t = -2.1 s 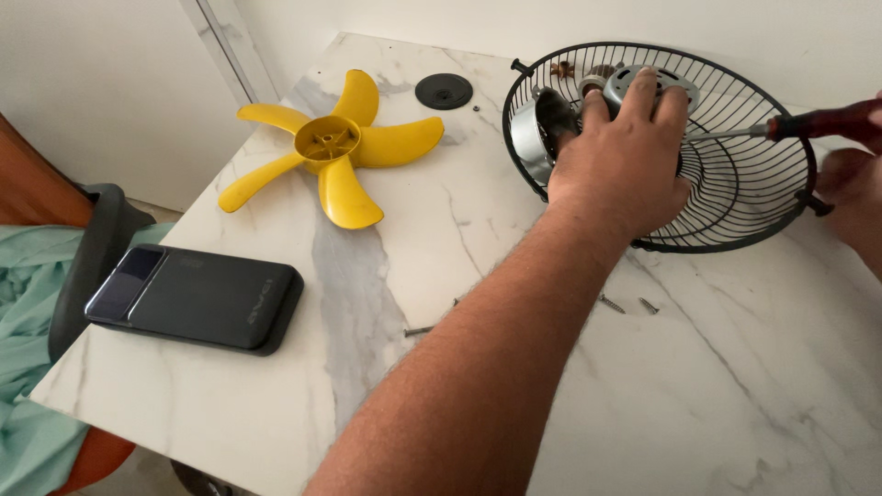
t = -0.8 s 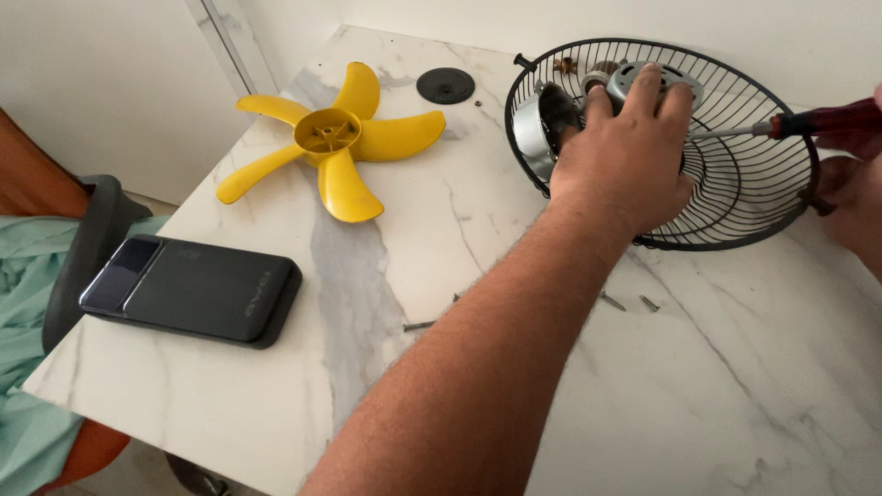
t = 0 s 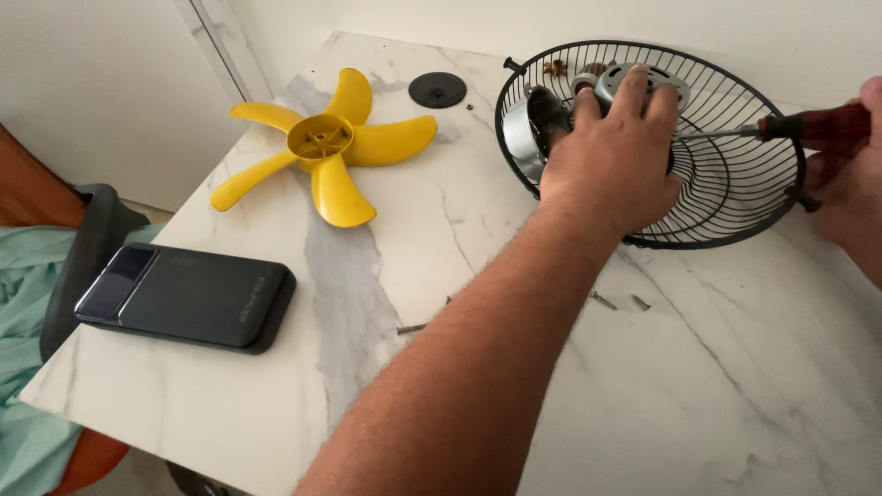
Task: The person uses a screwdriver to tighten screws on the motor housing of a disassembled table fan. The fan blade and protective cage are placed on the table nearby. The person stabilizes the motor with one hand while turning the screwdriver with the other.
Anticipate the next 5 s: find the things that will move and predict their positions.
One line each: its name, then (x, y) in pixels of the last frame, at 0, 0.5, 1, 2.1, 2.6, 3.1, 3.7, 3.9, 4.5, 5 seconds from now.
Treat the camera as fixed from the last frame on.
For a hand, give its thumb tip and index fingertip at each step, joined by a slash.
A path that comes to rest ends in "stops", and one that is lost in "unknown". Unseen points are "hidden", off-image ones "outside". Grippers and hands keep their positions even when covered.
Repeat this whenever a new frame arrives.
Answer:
red and black handled screwdriver: (786, 127) (785, 122) (786, 124) (783, 124) (784, 119) (773, 131) (779, 140) (779, 138) (763, 117) (777, 132)
left hand: (673, 183)/(663, 90) (664, 185)/(650, 86) (671, 186)/(653, 86) (669, 181)/(650, 84) (666, 180)/(645, 77) (655, 187)/(633, 89) stops
right hand: (881, 106)/(826, 133) (857, 115)/(847, 111) (862, 95)/(832, 117) (856, 98)/(828, 121) (849, 106)/(794, 121) (840, 116)/(815, 116) (822, 132)/(785, 147) (829, 138)/(796, 143) (804, 119)/(786, 133) (846, 75)/(815, 103)

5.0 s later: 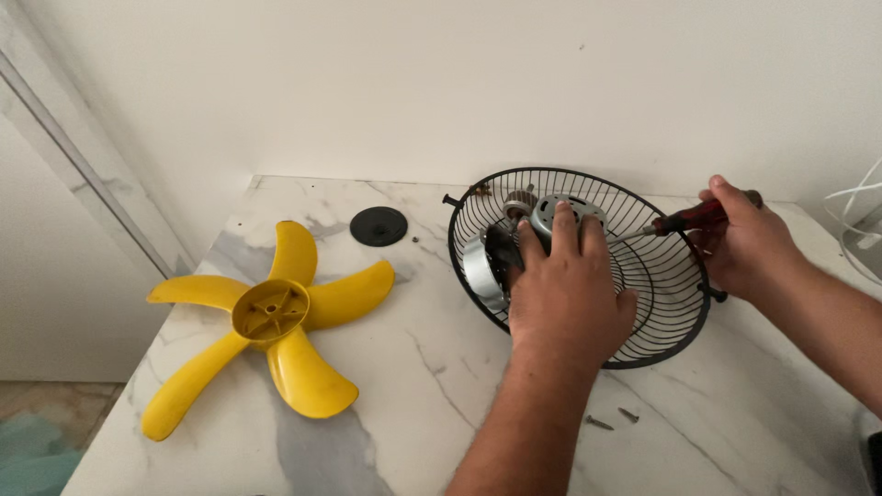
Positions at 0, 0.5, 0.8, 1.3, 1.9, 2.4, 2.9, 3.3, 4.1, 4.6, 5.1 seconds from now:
red and black handled screwdriver: (679, 222) (683, 231) (686, 238) (683, 237) (683, 234) stops
right hand: (717, 181)/(699, 199) (746, 210)/(719, 213) (759, 206)/(728, 216) (745, 228)/(732, 223) (729, 233)/(720, 220) (733, 219)/(711, 228) (728, 215)/(702, 212) (727, 217)/(704, 220) (719, 225)/(724, 214) (719, 214)/(696, 228) (727, 214)/(700, 242)

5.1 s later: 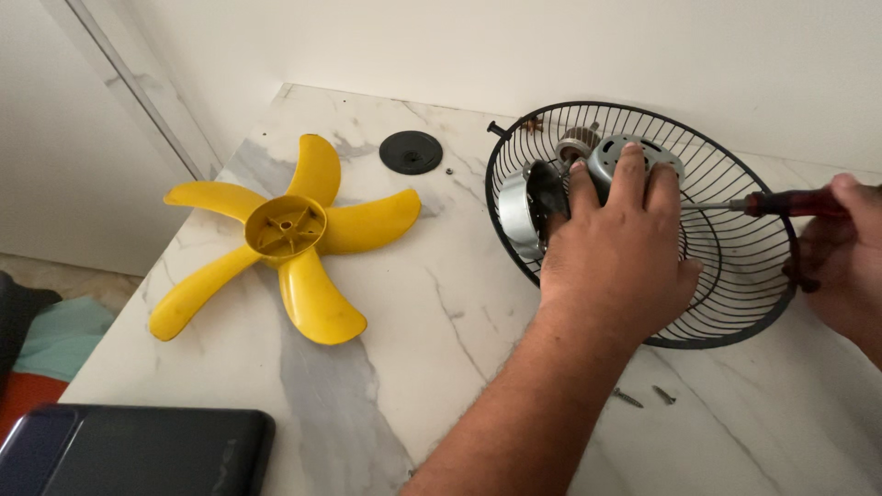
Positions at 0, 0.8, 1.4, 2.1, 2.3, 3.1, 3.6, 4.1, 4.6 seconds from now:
right hand: (842, 191)/(793, 223) (836, 200)/(809, 206) (841, 180)/(801, 215) (841, 188)/(786, 210) (828, 192)/(774, 208) (805, 203)/(785, 213) (835, 187)/(806, 208) (845, 185)/(806, 211) (845, 193)/(815, 205)

